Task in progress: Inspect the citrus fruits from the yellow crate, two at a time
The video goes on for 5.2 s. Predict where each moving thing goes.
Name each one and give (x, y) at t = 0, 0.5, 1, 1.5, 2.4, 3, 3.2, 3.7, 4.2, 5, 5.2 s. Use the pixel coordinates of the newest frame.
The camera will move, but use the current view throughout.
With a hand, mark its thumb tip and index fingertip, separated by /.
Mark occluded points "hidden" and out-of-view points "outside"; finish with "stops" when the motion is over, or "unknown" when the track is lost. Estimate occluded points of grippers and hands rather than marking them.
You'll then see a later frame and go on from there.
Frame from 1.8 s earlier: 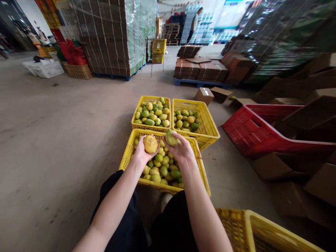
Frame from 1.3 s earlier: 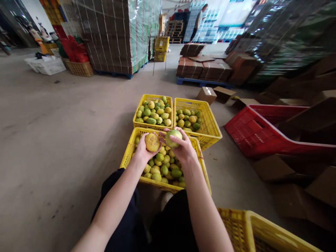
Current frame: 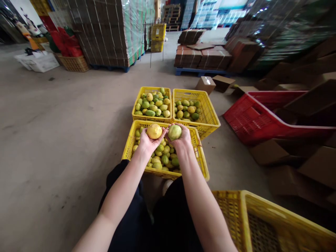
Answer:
blemished yellow lemon: (154, 132) (153, 132) (155, 125) (159, 122) (154, 133) (154, 130) (155, 129) (155, 122) (156, 122) (151, 120) (149, 119)
green lemon: (175, 132) (174, 134) (179, 127) (181, 123) (186, 131) (184, 130) (183, 130) (176, 121) (179, 121) (176, 127) (175, 127)
left hand: (150, 127)/(158, 123) (149, 129)/(156, 124) (147, 121)/(159, 117) (152, 116)/(158, 113) (155, 120)/(158, 126) (151, 114)/(156, 120) (151, 114)/(156, 120) (148, 117)/(155, 114) (150, 114)/(157, 110) (143, 115)/(152, 112) (141, 115)/(150, 112)
right hand: (174, 123)/(175, 122) (172, 125)/(173, 124) (182, 120)/(179, 117) (191, 110)/(182, 113) (193, 119)/(184, 126) (190, 119)/(180, 125) (190, 117)/(180, 124) (183, 116)/(178, 112) (185, 114)/(179, 113) (181, 120)/(178, 120) (179, 121)/(176, 120)

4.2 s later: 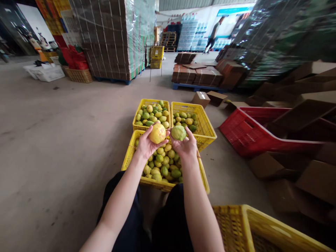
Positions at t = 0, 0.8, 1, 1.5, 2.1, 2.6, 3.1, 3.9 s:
blemished yellow lemon: (158, 133) (152, 130) (151, 130) (150, 131) (152, 132) (156, 134) (158, 135) (159, 135)
green lemon: (178, 133) (176, 138) (175, 138) (171, 139) (173, 140) (173, 140) (177, 134) (176, 136)
left hand: (152, 126)/(158, 122) (145, 126)/(154, 123) (143, 126)/(152, 123) (143, 126)/(152, 125) (146, 128)/(154, 127) (150, 128)/(156, 128) (166, 138)/(154, 128) (157, 134)/(154, 128)
right hand: (184, 126)/(178, 125) (180, 132)/(177, 131) (178, 133)/(175, 132) (174, 133)/(171, 133) (177, 135)/(171, 134) (176, 135)/(173, 135) (179, 133)/(179, 130) (180, 133)/(180, 131)

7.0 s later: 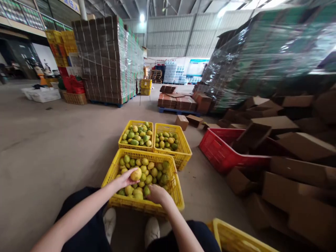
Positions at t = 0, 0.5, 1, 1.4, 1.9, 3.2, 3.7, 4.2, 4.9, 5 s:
blemished yellow lemon: (135, 174) (162, 138) hidden hidden hidden hidden hidden hidden hidden hidden
pale yellow lemon: hidden hidden hidden hidden hidden (125, 153) (129, 150) (129, 154) (127, 162) (125, 161)
bumpy yellow lemon: hidden hidden hidden hidden hidden hidden hidden (151, 163) (140, 163) (137, 164)
left hand: (137, 169)/(138, 172) (163, 137)/(161, 137) (135, 165)/(135, 168) (144, 156)/(147, 158) (133, 182)/(131, 182) (126, 144)/(131, 151) (128, 142)/(132, 146) unknown
right hand: (148, 197)/(148, 190) (142, 196)/(142, 190) (135, 195)/(134, 190) (131, 184)/(128, 178) (146, 173)/(148, 168) (136, 191)/(138, 190) unknown

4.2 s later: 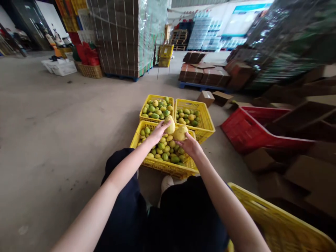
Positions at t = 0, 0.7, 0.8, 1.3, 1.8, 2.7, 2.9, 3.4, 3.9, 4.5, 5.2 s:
pale yellow lemon: (158, 125) (160, 130) (158, 129) (163, 125) (166, 128) (165, 131) (161, 129) (164, 131) (163, 132) (165, 133) (165, 136)
bumpy yellow lemon: (180, 134) (174, 131) (172, 132) (175, 130) (175, 133) (175, 134) (173, 132) (175, 133) (174, 134) (175, 136) (175, 138)
right hand: (184, 133)/(181, 132) (178, 132)/(180, 132) (177, 131)/(178, 132) (181, 129)/(179, 128) (180, 131)/(176, 132) (180, 136)/(177, 133) (177, 134)/(176, 131) (176, 134)/(173, 132) (178, 134)/(177, 135) (177, 134)/(174, 134) (179, 134)/(174, 136)

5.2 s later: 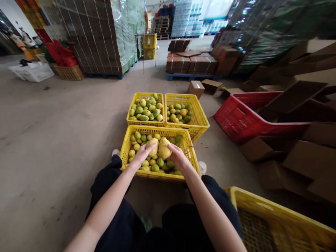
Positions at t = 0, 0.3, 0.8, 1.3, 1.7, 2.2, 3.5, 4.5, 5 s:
left hand: (158, 143)/(157, 143) (158, 147)/(152, 137) (158, 148)/(154, 136) (159, 148)/(153, 136) (152, 139)/(157, 143) (149, 135)/(157, 141) (150, 136)/(156, 137) (150, 137)/(157, 140) (150, 143)/(155, 145)
right hand: (167, 144)/(162, 144) (163, 148)/(169, 139) (163, 148)/(169, 139) (162, 150)/(169, 140) (172, 140)/(169, 143) (169, 141)/(165, 144) (174, 137)/(169, 139) (171, 139)/(167, 141) (171, 142)/(168, 142)

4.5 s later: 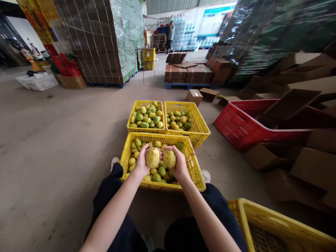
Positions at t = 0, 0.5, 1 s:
pale yellow lemon: (152, 157) (152, 158) (149, 144)
bumpy yellow lemon: (169, 159) (170, 157) (194, 163)
left hand: (150, 145)/(157, 148) (150, 151)/(156, 153) (148, 132)/(149, 133)
right hand: (172, 147)/(168, 149) (172, 150)/(169, 150) (196, 157)/(194, 156)

